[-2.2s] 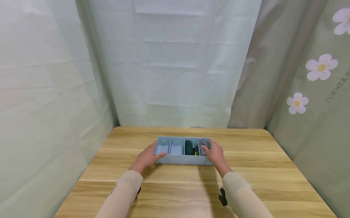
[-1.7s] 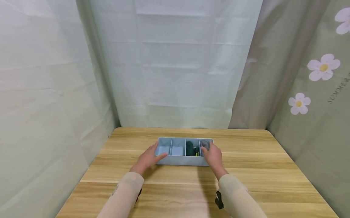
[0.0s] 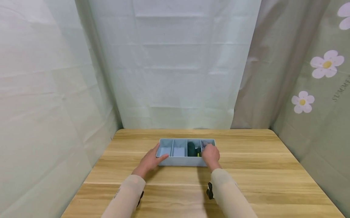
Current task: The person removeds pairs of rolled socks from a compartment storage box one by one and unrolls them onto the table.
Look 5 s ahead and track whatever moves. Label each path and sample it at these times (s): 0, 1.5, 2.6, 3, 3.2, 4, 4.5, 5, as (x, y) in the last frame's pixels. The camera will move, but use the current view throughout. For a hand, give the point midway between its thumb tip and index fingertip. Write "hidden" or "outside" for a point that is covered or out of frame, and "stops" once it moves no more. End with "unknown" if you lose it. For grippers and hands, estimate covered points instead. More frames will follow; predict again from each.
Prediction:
pair of grey socks: (206, 145) (206, 145) (203, 142) (199, 140) (198, 139) (191, 147) (199, 154) (207, 159)
left hand: (157, 149) (158, 146) (186, 145) (188, 144) (188, 143) (183, 146) (191, 154) (198, 157)
right hand: (200, 154) (203, 145) (202, 140) (196, 139) (194, 141) (196, 144) (196, 145) (204, 156)

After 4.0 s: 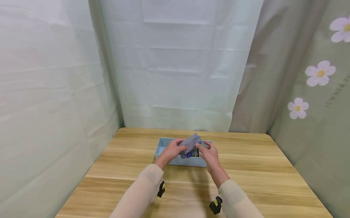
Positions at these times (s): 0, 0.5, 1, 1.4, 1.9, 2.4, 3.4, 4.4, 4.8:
pair of grey socks: (190, 145) (197, 153) (205, 158) (212, 163) (222, 171) (226, 175) stops
left hand: (182, 145) (190, 152) (196, 156) (200, 158) (208, 166) (209, 173) (209, 173) (211, 175) (212, 177)
right hand: (194, 143) (195, 144) (202, 155) (209, 161) (219, 168) (224, 172) (226, 168) (222, 172) (222, 170)

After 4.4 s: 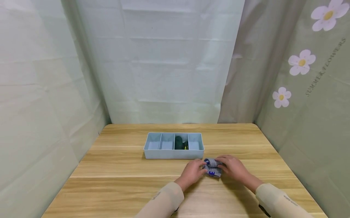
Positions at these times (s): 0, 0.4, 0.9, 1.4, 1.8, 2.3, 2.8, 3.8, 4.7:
right hand: (211, 163) (211, 162) (210, 158) (209, 156) (209, 155) (209, 154) (210, 157) (209, 152) (211, 154)

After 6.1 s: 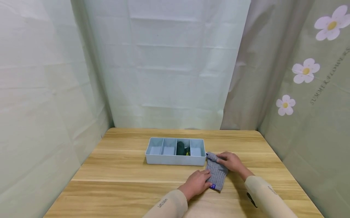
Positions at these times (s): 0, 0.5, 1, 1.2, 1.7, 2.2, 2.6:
right hand: (211, 158) (211, 154) (211, 155) (212, 155) (212, 150) (211, 151) (212, 148)

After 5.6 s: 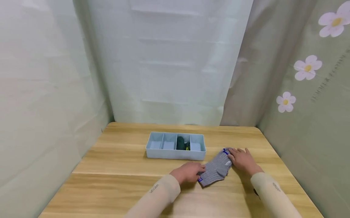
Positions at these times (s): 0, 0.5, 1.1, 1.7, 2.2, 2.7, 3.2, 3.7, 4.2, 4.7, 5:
pair of grey socks: (217, 168) (218, 168) (218, 170) (218, 172) (219, 173) (221, 173) (228, 176) (230, 176) (228, 174) (227, 172) (228, 170)
left hand: (197, 174) (202, 173) (199, 176) (196, 173) (196, 169) (200, 173) (204, 171) (206, 169) (213, 175) (211, 169) (211, 168)
right hand: (223, 153) (221, 155) (225, 162) (229, 167) (229, 165) (231, 171) (238, 177) (240, 177) (235, 177) stops

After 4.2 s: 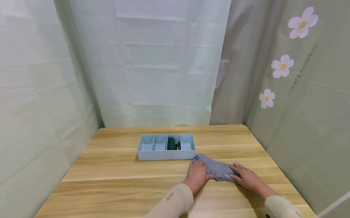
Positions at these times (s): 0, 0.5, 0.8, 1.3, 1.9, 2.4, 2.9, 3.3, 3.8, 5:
left hand: (204, 172) (202, 167) (202, 165) (208, 172) (201, 167) (197, 165) (196, 174) (198, 177) (200, 177) (204, 179)
right hand: (225, 172) (224, 172) (225, 173) (221, 172) (215, 174) (216, 169) (216, 164) (214, 166) (215, 165) (224, 166)

